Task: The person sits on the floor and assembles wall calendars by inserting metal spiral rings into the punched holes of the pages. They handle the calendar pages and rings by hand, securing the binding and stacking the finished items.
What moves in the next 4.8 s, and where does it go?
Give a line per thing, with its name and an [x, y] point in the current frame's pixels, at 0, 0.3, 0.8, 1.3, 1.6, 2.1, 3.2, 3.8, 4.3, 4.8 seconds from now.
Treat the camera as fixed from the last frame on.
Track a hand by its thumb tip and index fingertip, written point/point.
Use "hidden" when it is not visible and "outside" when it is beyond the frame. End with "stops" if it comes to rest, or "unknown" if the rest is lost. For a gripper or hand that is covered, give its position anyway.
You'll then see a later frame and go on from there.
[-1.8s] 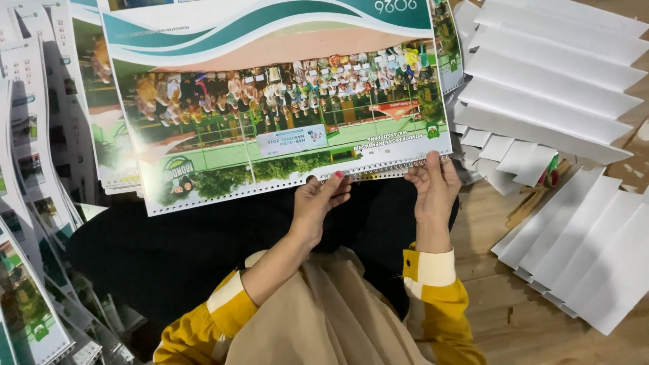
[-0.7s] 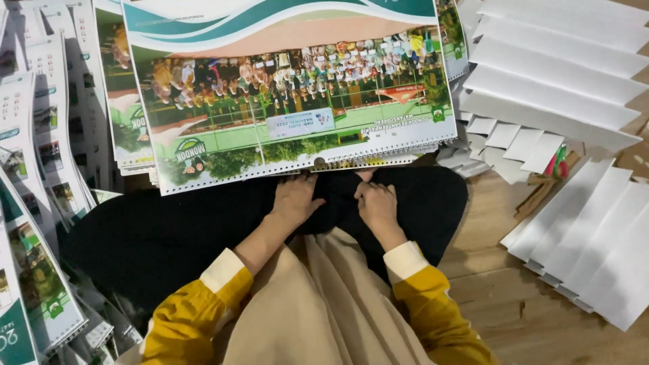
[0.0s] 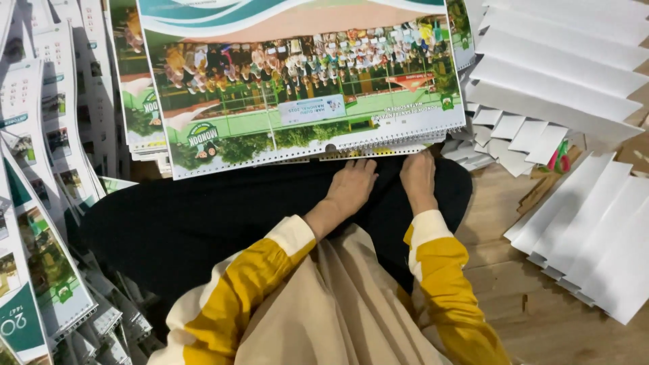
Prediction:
white metal spiral ring: hidden hidden hidden hidden hidden hidden hidden [287, 175] [295, 199] [293, 190]
left hand: [376, 178]/[372, 169] [374, 183]/[362, 164] [373, 186]/[367, 164] [366, 185]/[364, 165] [354, 185]/[354, 165] [342, 210]/[350, 197] [291, 205]/[305, 183] [243, 183]/[248, 173] [271, 206]/[270, 228] [280, 195]/[282, 187]
right hand: [412, 162]/[408, 168] [400, 165]/[395, 161] [387, 170]/[388, 153] [389, 174]/[392, 165] [446, 148]/[442, 148] [509, 20]/[522, 6] unknown

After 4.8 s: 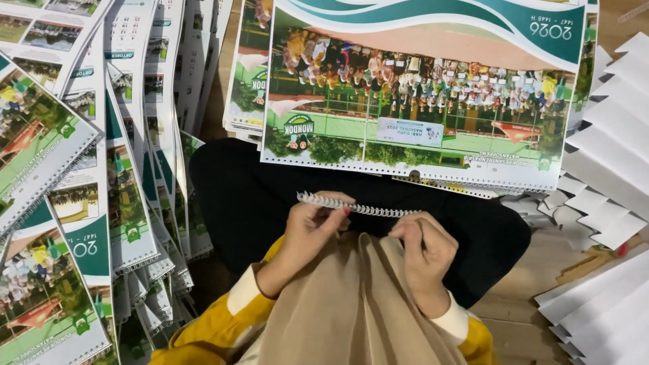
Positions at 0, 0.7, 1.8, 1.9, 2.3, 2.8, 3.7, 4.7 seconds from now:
white metal spiral ring: [363, 210] [337, 197] [339, 171] [339, 171] [339, 170] [339, 171] [340, 170] [339, 182]
left hand: [347, 210]/[351, 202] [320, 194]/[328, 190] [315, 161]/[322, 176] [315, 162]/[323, 176] [312, 161]/[307, 173] [312, 161]/[305, 174] [314, 159]/[304, 172] [308, 170]/[301, 175]
right hand: [400, 214]/[386, 228] [377, 192]/[364, 185] [389, 170]/[379, 185] [388, 170]/[379, 185] [390, 169]/[383, 186] [390, 176]/[378, 186] [390, 169]/[386, 181] [394, 178]/[400, 194]

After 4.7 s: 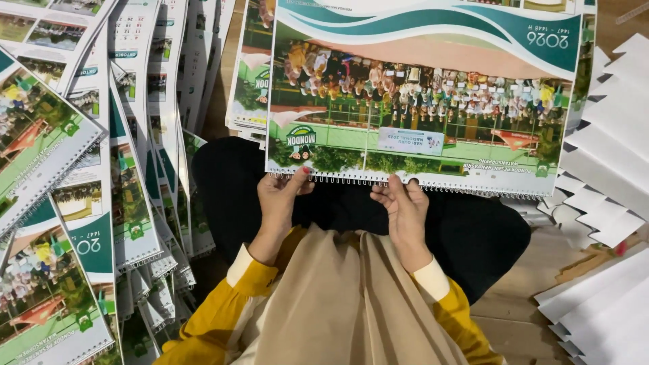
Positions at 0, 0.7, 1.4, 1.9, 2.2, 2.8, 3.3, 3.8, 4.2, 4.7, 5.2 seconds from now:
2026 wall calendar with group photo: [418, 87] [383, 93] hidden hidden hidden hidden hidden hidden hidden hidden hidden
white metal spiral ring: [483, 193] [445, 217] hidden hidden hidden hidden hidden hidden hidden hidden hidden
white metal spiral ring: [338, 180] [290, 189] hidden hidden hidden hidden hidden hidden hidden hidden hidden
left hand: [307, 169]/[300, 174] [325, 175]/[319, 189] unknown
right hand: [392, 177]/[398, 194] [481, 212]/[483, 223] [446, 186]/[446, 170] [510, 164]/[532, 163] [506, 164]/[526, 160] [507, 167]/[531, 164] [523, 154]/[549, 160] [537, 172]/[546, 154] [563, 160]/[566, 144] [538, 173]/[539, 159] [555, 155]/[549, 149]

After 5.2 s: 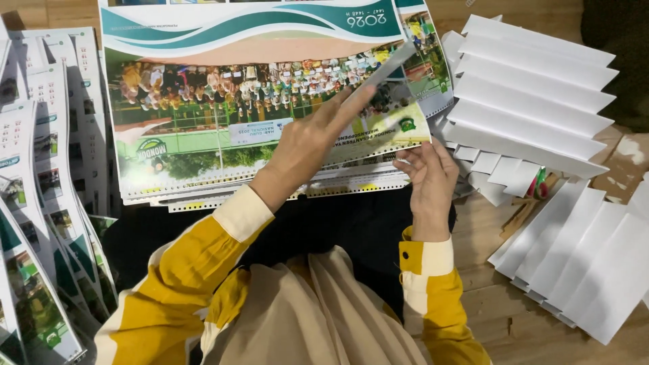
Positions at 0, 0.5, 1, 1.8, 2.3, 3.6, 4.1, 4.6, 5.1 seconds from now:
2026 wall calendar with group photo: [256, 87] [243, 88] [258, 87] [257, 87] [277, 81] [251, 64] [243, 58] [229, 69] [245, 65]
left hand: [336, 114]/[367, 89] [324, 88]/[342, 76] [363, 157]/[369, 138] [370, 159]/[369, 133] outside [379, 180]/[398, 163] [204, 228]/[234, 210] [145, 229]/[188, 218] [195, 230]/[249, 219]
right hand: [425, 144]/[421, 139] [431, 151]/[425, 140] [433, 140]/[433, 132] [402, 141]/[422, 124] [413, 143]/[406, 151] [445, 132]/[407, 126] [413, 142]/[412, 117] [406, 145]/[404, 121] [412, 139]/[404, 110]

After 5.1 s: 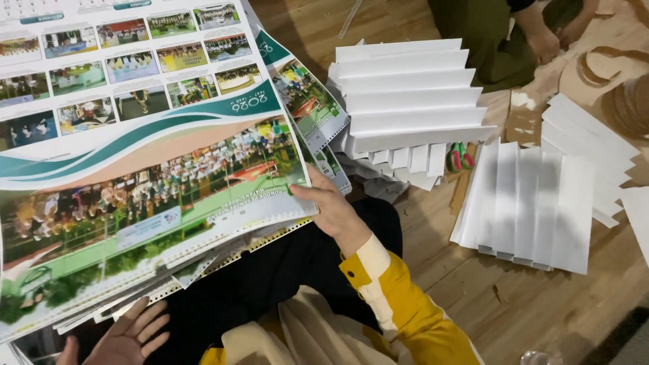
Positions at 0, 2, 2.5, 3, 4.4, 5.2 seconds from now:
2026 wall calendar with group photo: [132, 152] [118, 115] [117, 130] [111, 170] [101, 155] [101, 155]
accordion-folded white paper sheet: [412, 94] [412, 94] [412, 94] [412, 94] [412, 94] [390, 111]
right hand: [290, 190]/[284, 165] [253, 62]/[270, 39] [275, 136]/[311, 121] [277, 164]/[284, 142] [319, 155]/[327, 130] [390, 182]/[378, 166]

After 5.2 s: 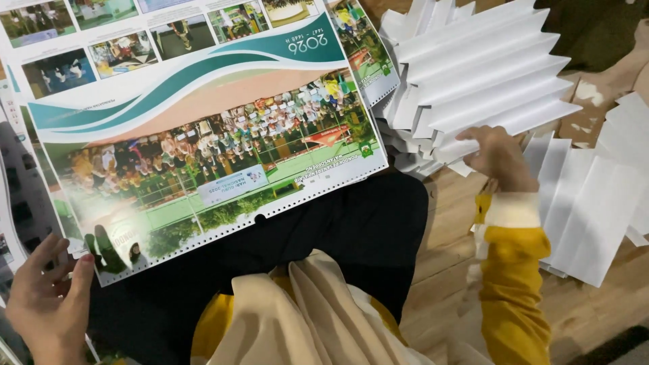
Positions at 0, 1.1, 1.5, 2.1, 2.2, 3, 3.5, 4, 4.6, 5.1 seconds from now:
white metal spiral ring: hidden [436, 28] [320, 242] [325, 207] [325, 206] [328, 194] [339, 234] [381, 224] [345, 214] [336, 208]
left hand: [89, 256]/[48, 239] [245, 248]/[244, 216] [303, 250]/[306, 239] [311, 212]/[310, 201] [312, 209]/[313, 201] [306, 199]/[316, 203] [330, 234]/[335, 222] [353, 252]/[352, 233] [315, 233]/[320, 221] [304, 225]/[308, 214]
right hand: [473, 152]/[461, 134] [447, 80]/[447, 77] [369, 227]/[361, 218] [373, 192]/[366, 186] [377, 185]/[370, 179] [378, 167]/[378, 174] [385, 188]/[391, 178] [362, 223]/[359, 213] [366, 205]/[353, 204] [370, 193]/[359, 191]

